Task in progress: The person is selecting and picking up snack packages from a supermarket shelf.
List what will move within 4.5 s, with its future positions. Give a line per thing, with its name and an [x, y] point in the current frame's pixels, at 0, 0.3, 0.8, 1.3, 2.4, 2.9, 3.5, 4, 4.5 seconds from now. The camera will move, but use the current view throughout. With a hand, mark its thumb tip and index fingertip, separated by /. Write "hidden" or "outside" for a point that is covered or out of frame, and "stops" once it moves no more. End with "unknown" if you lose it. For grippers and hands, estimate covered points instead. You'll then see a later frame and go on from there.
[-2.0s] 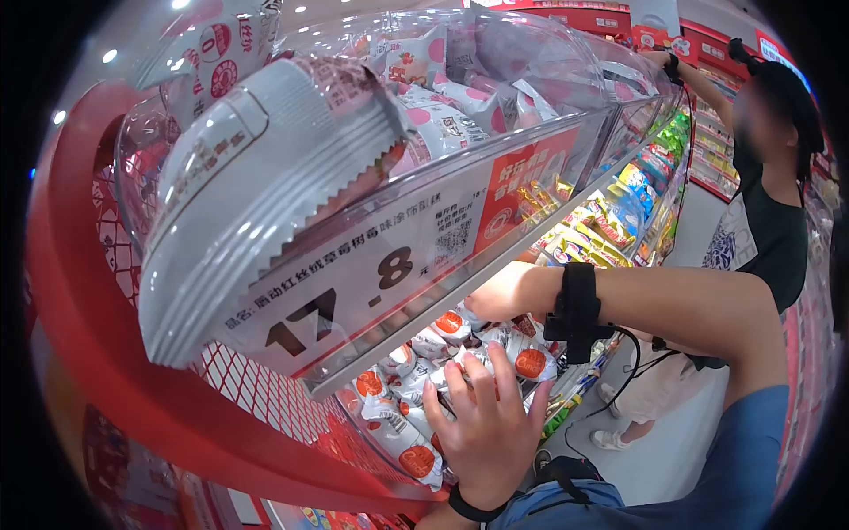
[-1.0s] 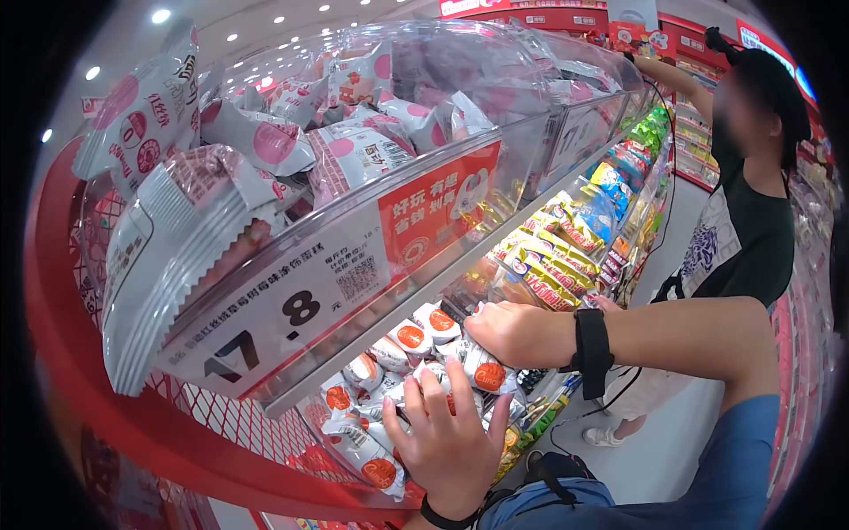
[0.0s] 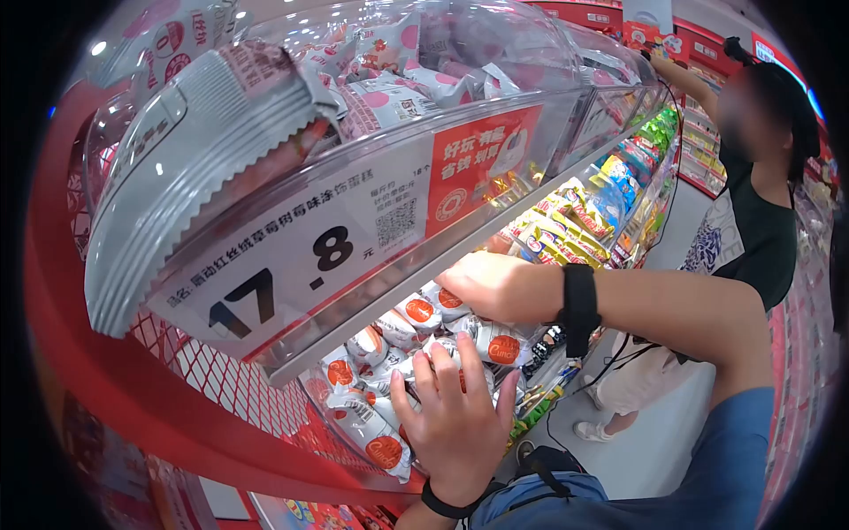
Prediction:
white and orange cake packets (bunch): [499, 346] [499, 346] [497, 341] [509, 326] hidden hidden [541, 322] hidden hidden
right hand: [468, 303]/[456, 287] [520, 307]/[502, 297] [522, 338]/[515, 313] [528, 329]/[490, 305] [524, 302]/[522, 286] [514, 315]/[525, 309] [528, 294]/[526, 290] [510, 309]/[502, 291] [487, 297]/[484, 283]

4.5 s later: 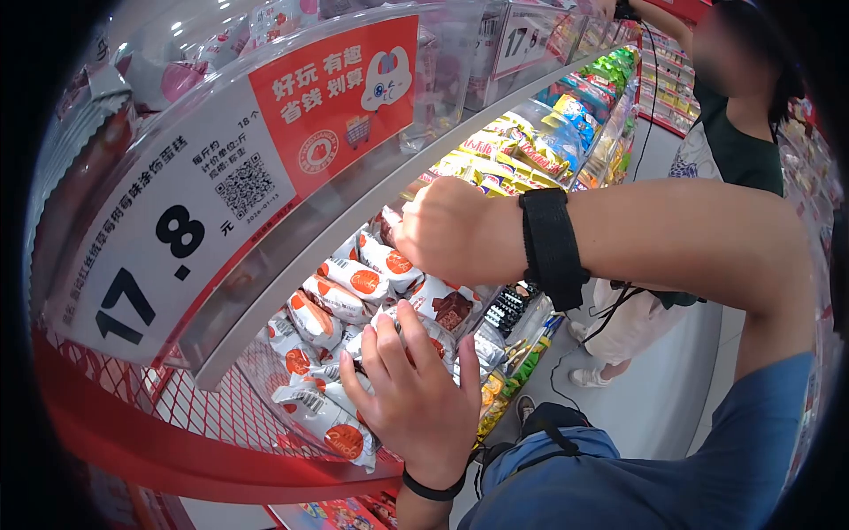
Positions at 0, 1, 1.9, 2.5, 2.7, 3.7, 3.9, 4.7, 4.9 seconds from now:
white and orange cake packets (bunch): hidden hidden [466, 278] [466, 278] [466, 278] hidden hidden [460, 214] [465, 208]
left hand: [464, 341]/[402, 309] [461, 342]/[401, 309] [459, 342]/[400, 311] [459, 341]/[401, 312] [459, 342]/[400, 312] [460, 350]/[387, 302] [444, 364]/[366, 303] [415, 346]/[417, 313] [459, 310]/[451, 291]
right hand: [433, 256]/[427, 241] [433, 271]/[421, 249] [353, 223]/[334, 219] [343, 226]/[326, 221] [341, 223]/[326, 216] [415, 298]/[394, 274] [414, 343]/[397, 295] [475, 230]/[433, 187] [479, 226]/[441, 177]

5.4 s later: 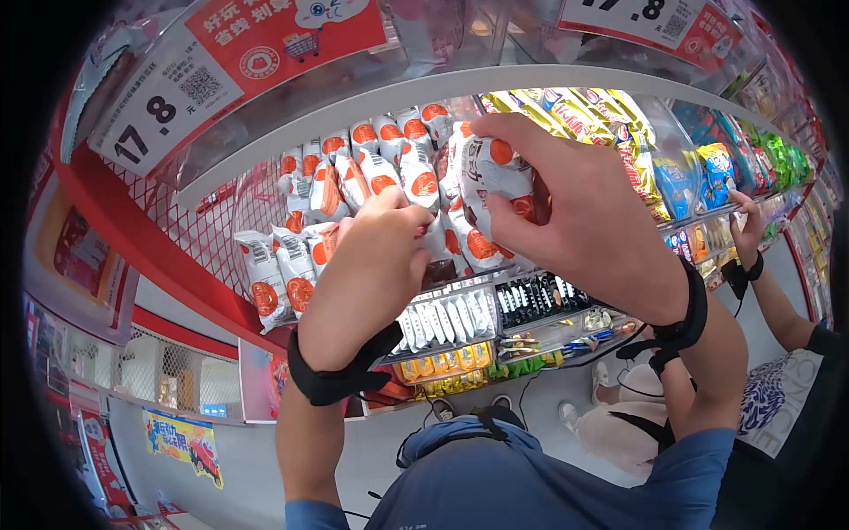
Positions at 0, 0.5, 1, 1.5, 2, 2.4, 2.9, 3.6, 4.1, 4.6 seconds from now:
white and orange cake packets (bunch): [494, 179] [494, 182] [497, 186] [492, 183] [493, 187] [491, 193] [491, 195] [434, 201] [446, 188] [428, 192]
white and orange cake packet: [442, 256] [435, 252] [434, 256] [444, 253] [422, 261] [406, 266] hidden hidden [408, 265] [410, 267]
left hand: [430, 254]/[428, 214] [409, 269]/[433, 241] [395, 269]/[427, 243] [418, 279]/[459, 258] [412, 241]/[419, 210] [376, 248]/[397, 236] [407, 261]/[406, 242] [395, 270]/[409, 260] [368, 281]/[392, 268] [383, 273]/[394, 266]
right hand: [492, 201]/[477, 132] [499, 211]/[477, 139] [499, 211]/[482, 144] [493, 213]/[473, 146] [493, 210]/[472, 147] [499, 214]/[476, 155] [495, 214]/[471, 150] [434, 223]/[415, 160] [443, 212]/[441, 165] [437, 221]/[426, 171]

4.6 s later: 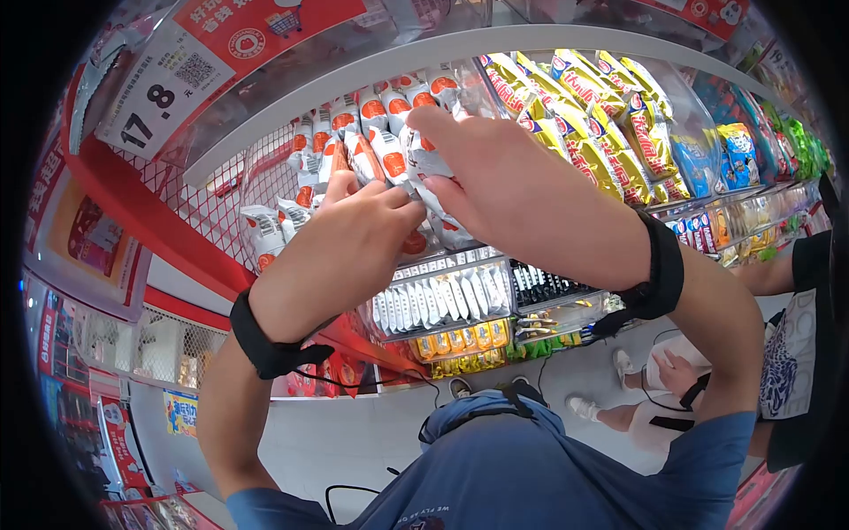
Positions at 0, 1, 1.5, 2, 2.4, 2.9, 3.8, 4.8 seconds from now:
white and orange cake packets (bunch): [431, 159] [499, 154] [499, 151] [493, 154] [499, 153] [497, 165] [490, 171] [509, 160]
white and orange cake packet: hidden hidden hidden hidden hidden hidden [359, 224] [370, 240]
left hand: [389, 243]/[401, 236] [388, 252]/[428, 223] [392, 254]/[428, 233] [385, 239]/[428, 225] [373, 247]/[428, 229] [387, 232]/[436, 218] [336, 280]/[375, 215] [358, 213]/[360, 191]
right hand: [439, 188]/[427, 138] [503, 182]/[485, 110] [505, 185]/[485, 115] [502, 184]/[477, 109] [504, 187]/[481, 111] [504, 193]/[478, 116] [500, 203]/[474, 128] [516, 178]/[506, 108]

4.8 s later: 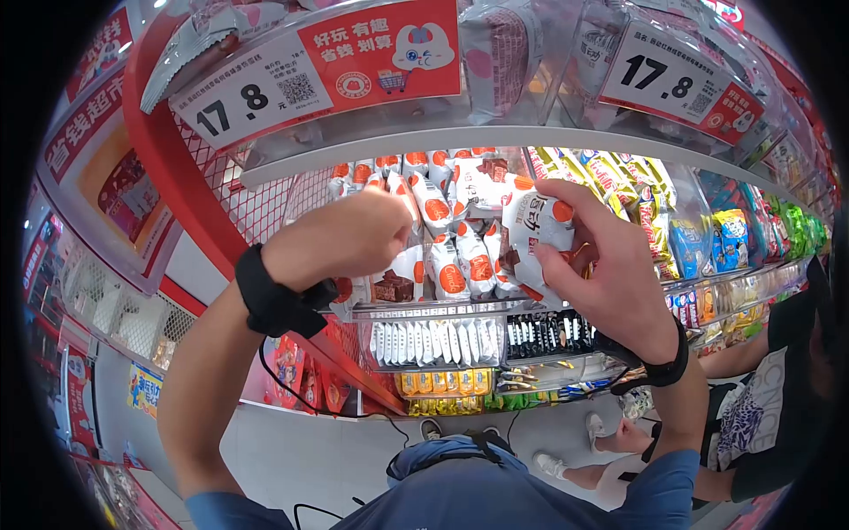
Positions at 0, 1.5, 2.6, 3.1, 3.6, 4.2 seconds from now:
white and orange cake packets (bunch): [539, 236] [536, 240] [538, 243] [524, 223] [460, 234] [449, 243]
white and orange cake packet: [398, 277] [420, 276] [413, 264] stops
white and orange cake packet: hidden hidden [372, 271] [370, 249] [408, 254] [384, 262]
left hand: [393, 251]/[395, 230] [406, 256]/[413, 247] [364, 267]/[368, 240] [357, 213]/[358, 203] [390, 205]/[389, 201] [389, 286]/[373, 234]
right hand: [542, 251]/[545, 192] [542, 261]/[541, 200] [541, 263]/[543, 201] [534, 250]/[523, 175] [422, 275]/[455, 220] [460, 251]/[478, 205]

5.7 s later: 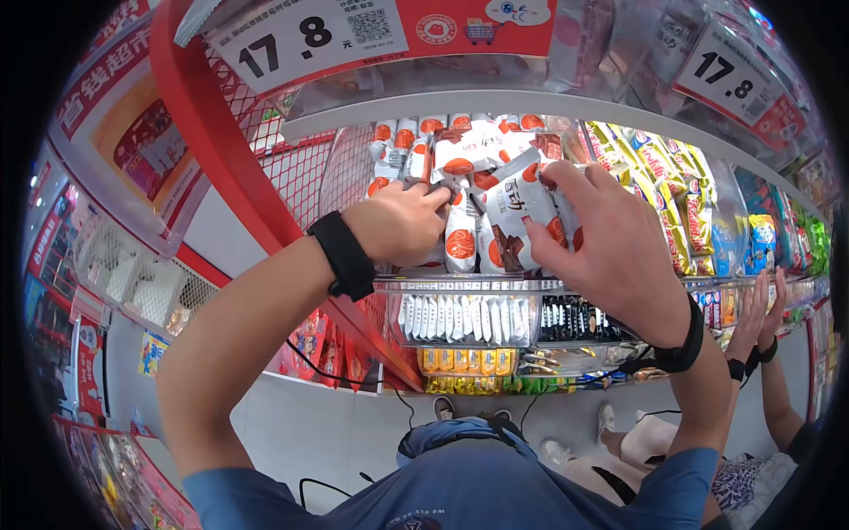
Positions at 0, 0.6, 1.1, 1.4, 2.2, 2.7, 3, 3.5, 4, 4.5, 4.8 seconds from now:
white and orange cake packet: [431, 245] [433, 220] [437, 218] [424, 231] [424, 237] [418, 239] [423, 240] [430, 236] stops
left hand: [411, 241]/[418, 232] [406, 246]/[428, 239] [423, 252]/[423, 244] [402, 252]/[422, 239] [397, 255]/[404, 244] [383, 199]/[386, 192] [421, 228]/[416, 196] [422, 252]/[408, 238] [426, 253]/[405, 244] [430, 257]/[414, 257] [421, 268]/[415, 257]

